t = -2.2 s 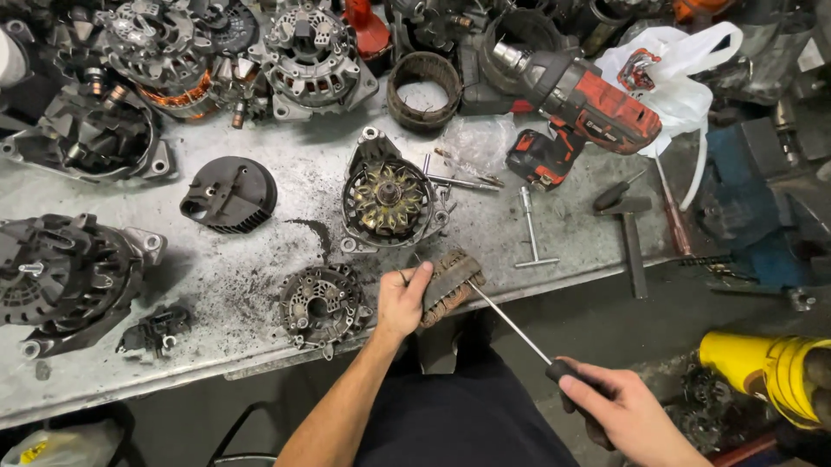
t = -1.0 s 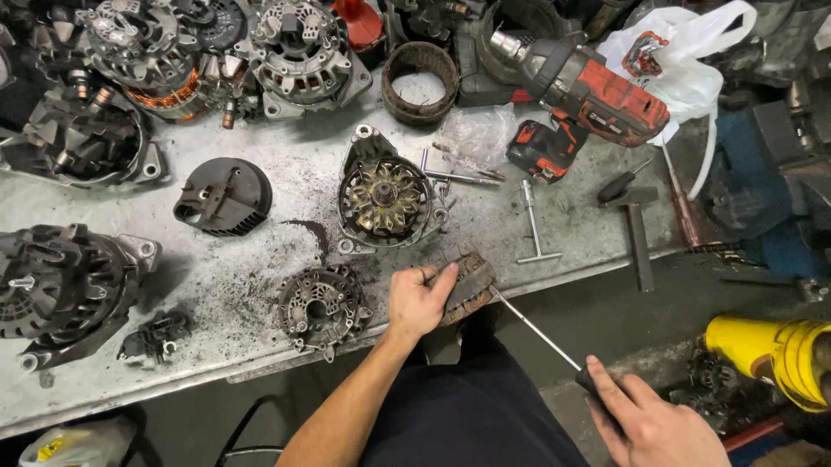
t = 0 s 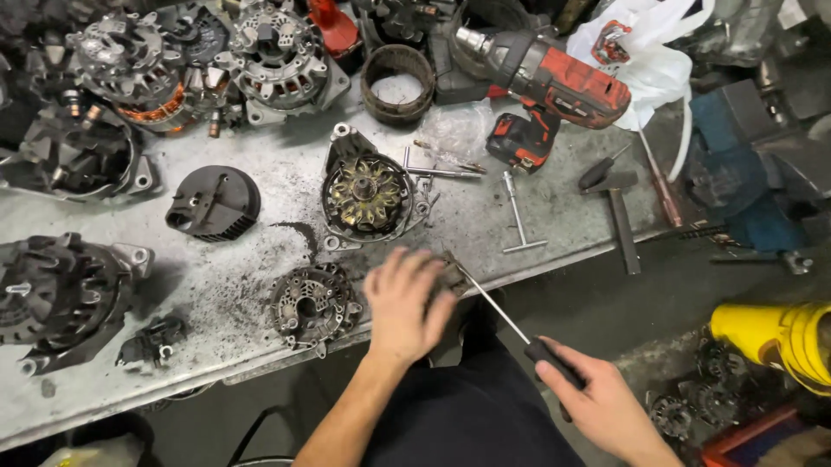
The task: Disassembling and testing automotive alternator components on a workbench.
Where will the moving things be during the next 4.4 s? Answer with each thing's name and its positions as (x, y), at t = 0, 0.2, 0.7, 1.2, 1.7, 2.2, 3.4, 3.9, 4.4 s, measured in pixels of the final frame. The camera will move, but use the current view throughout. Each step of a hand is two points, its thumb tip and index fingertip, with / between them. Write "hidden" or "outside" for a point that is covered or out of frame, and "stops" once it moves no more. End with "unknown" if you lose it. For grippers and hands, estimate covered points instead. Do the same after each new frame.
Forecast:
brown ring-shaped alternator stator: (439, 279) (434, 283) (434, 284) (436, 282) (435, 278) (437, 279) (430, 302) stops
long black-handled flat screwdriver: (518, 332) (523, 345) (525, 367) (532, 360) (525, 350) (534, 349) (538, 364) (532, 365) (525, 369)
left hand: (446, 295)/(431, 257) (448, 313)/(439, 264) (451, 300)/(442, 261) (441, 301)/(443, 259) (440, 298)/(435, 254) (441, 299)/(439, 257) (449, 334)/(425, 267) (445, 328)/(425, 262) (446, 335)/(428, 262)
right hand: (546, 375)/(537, 350) (550, 389)/(545, 360) (552, 415)/(548, 377) (557, 399)/(553, 375) (550, 393)/(549, 363) (564, 399)/(552, 344) (571, 418)/(560, 368) (565, 416)/(550, 365) (555, 417)/(543, 376)

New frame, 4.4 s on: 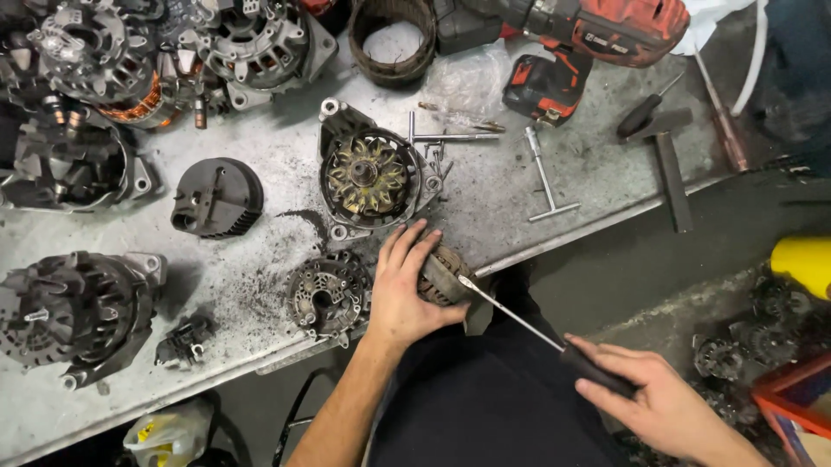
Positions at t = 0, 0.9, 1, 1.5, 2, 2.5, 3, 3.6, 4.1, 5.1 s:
brown ring-shaped alternator stator: (441, 275) (445, 278) (451, 280) (461, 274) (443, 281) (443, 277) (420, 260) (426, 274) (426, 282) (438, 278)
long black-handled flat screwdriver: (551, 341) (555, 343) (564, 340) (570, 334) (556, 355) (594, 375) (570, 365) (560, 367) (558, 369) (571, 370)
left hand: (463, 310)/(438, 234) (468, 308)/(443, 236) (471, 310)/(450, 238) (479, 306)/(464, 234) (407, 257)/(432, 252) (391, 268)/(419, 244) (385, 275)/(426, 291) (368, 278)/(412, 250) (379, 282)/(423, 260) (400, 276)/(437, 296)
right hand: (584, 392)/(571, 349) (586, 396)/(578, 348) (599, 389)/(588, 346) (601, 377)/(592, 342) (586, 411)/(581, 355) (628, 435)/(628, 382) (612, 428)/(611, 371) (600, 419)/(598, 371) (598, 416)/(591, 371) (606, 429)/(602, 385)

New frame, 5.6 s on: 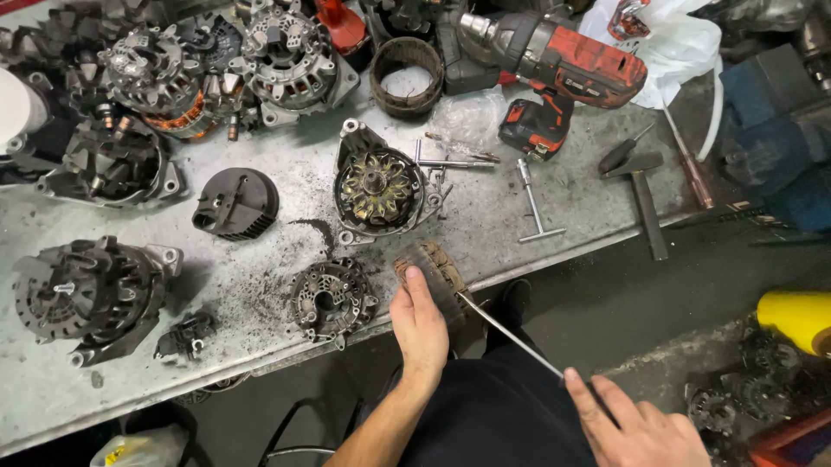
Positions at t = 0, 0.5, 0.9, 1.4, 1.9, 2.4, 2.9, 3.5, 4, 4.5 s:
brown ring-shaped alternator stator: (434, 282) (433, 277) (440, 284) (436, 285) (438, 276) (461, 247) (470, 243) (473, 243) (468, 236) (484, 254)
long black-handled flat screwdriver: (547, 365) (550, 368) (542, 365) (530, 368) (555, 357) (560, 331) (559, 328) (563, 329) (551, 311) (553, 299)
left hand: (412, 274)/(434, 303) (410, 268)/(436, 288) (401, 268)/(433, 273) (403, 269)/(435, 286) (405, 257)/(435, 255) (445, 251)/(464, 266) (459, 258)/(469, 274) (457, 253)/(470, 270) (454, 241)/(469, 254) (474, 265)/(484, 259)
right hand: (598, 416)/(574, 371) (585, 427)/(578, 380) (584, 417)/(572, 367) (558, 424)/(553, 378) (581, 410)/(582, 363) (577, 383)/(585, 344) (577, 378)/(585, 339) (584, 373)/(585, 332) (570, 358)/(568, 323) (571, 346)/(569, 316)

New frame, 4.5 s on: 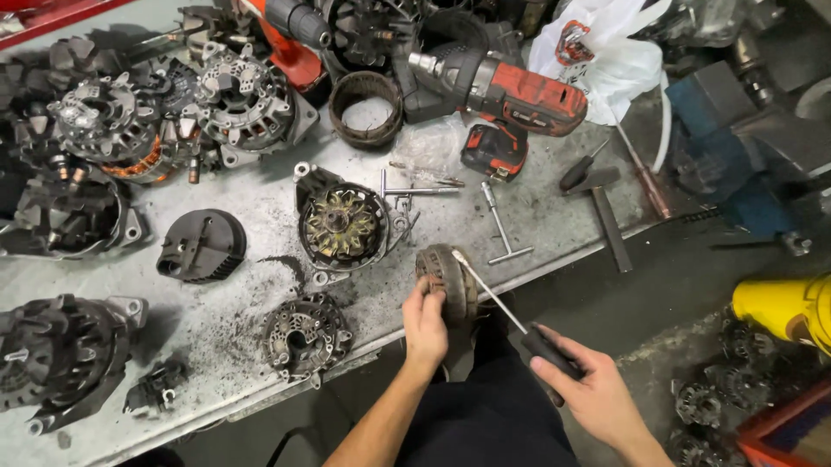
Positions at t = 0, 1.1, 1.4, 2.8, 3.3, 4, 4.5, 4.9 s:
brown ring-shaped alternator stator: (447, 283) (438, 284) (437, 285) (438, 284) (432, 282) (439, 287) (441, 285) (477, 316)
long black-handled flat screwdriver: (517, 323) (530, 350) (532, 349) (524, 374) (510, 374) (527, 359) (521, 357) (528, 321)
left hand: (438, 295)/(448, 288) (430, 272)/(439, 280) (430, 275)/(438, 284) (425, 278)/(435, 298) (420, 279)/(436, 284) (429, 285)/(436, 300) (432, 284)/(438, 301) (498, 343)/(477, 354)
right hand: (537, 369)/(534, 338) (565, 399)/(560, 356) (569, 401)/(559, 361) (548, 424)/(549, 386) (531, 427)/(536, 390) (555, 411)/(556, 375) (545, 403)/(547, 378) (559, 355)/(547, 336)

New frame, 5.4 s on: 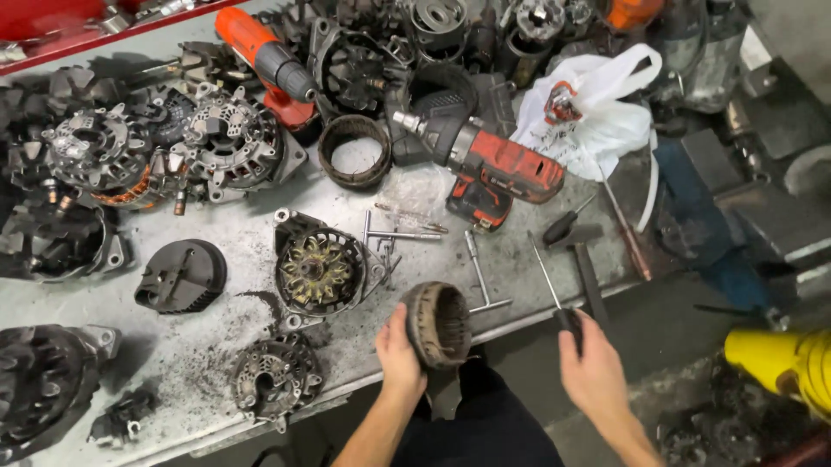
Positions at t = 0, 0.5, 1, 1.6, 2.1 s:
brown ring-shaped alternator stator: (438, 324) (457, 277) (490, 309) (447, 281) (404, 267)
long black-handled flat screwdriver: (558, 305) (541, 253) (531, 251) hidden hidden
left hand: (397, 311)/(413, 311) (411, 276)/(434, 258) (413, 320)/(455, 308) (361, 343)/(383, 302) (181, 444)/(228, 421)
right hand: (566, 340)/(575, 313) (544, 292)/(552, 259) (543, 279)/(509, 294) (482, 254)/(478, 263) (399, 278)/(424, 277)

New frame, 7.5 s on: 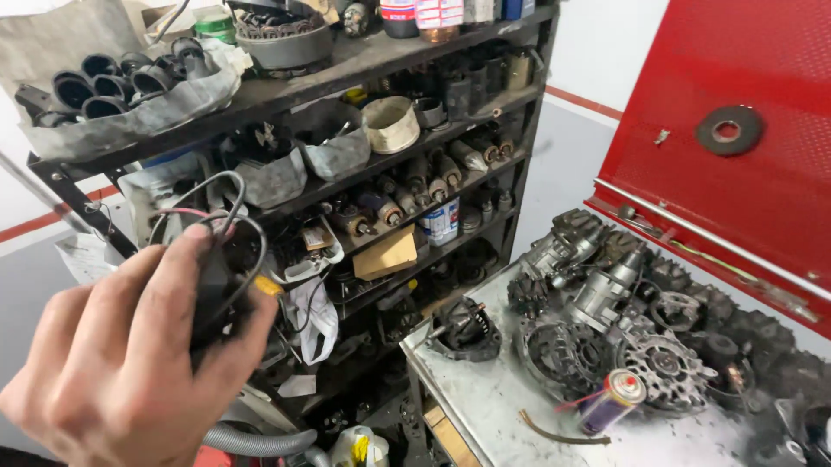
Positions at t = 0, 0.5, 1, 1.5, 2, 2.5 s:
dark digital multimeter with test leads: (208, 285) outside outside outside hidden hidden
left hand: (228, 266)/(187, 228) outside outside outside unknown

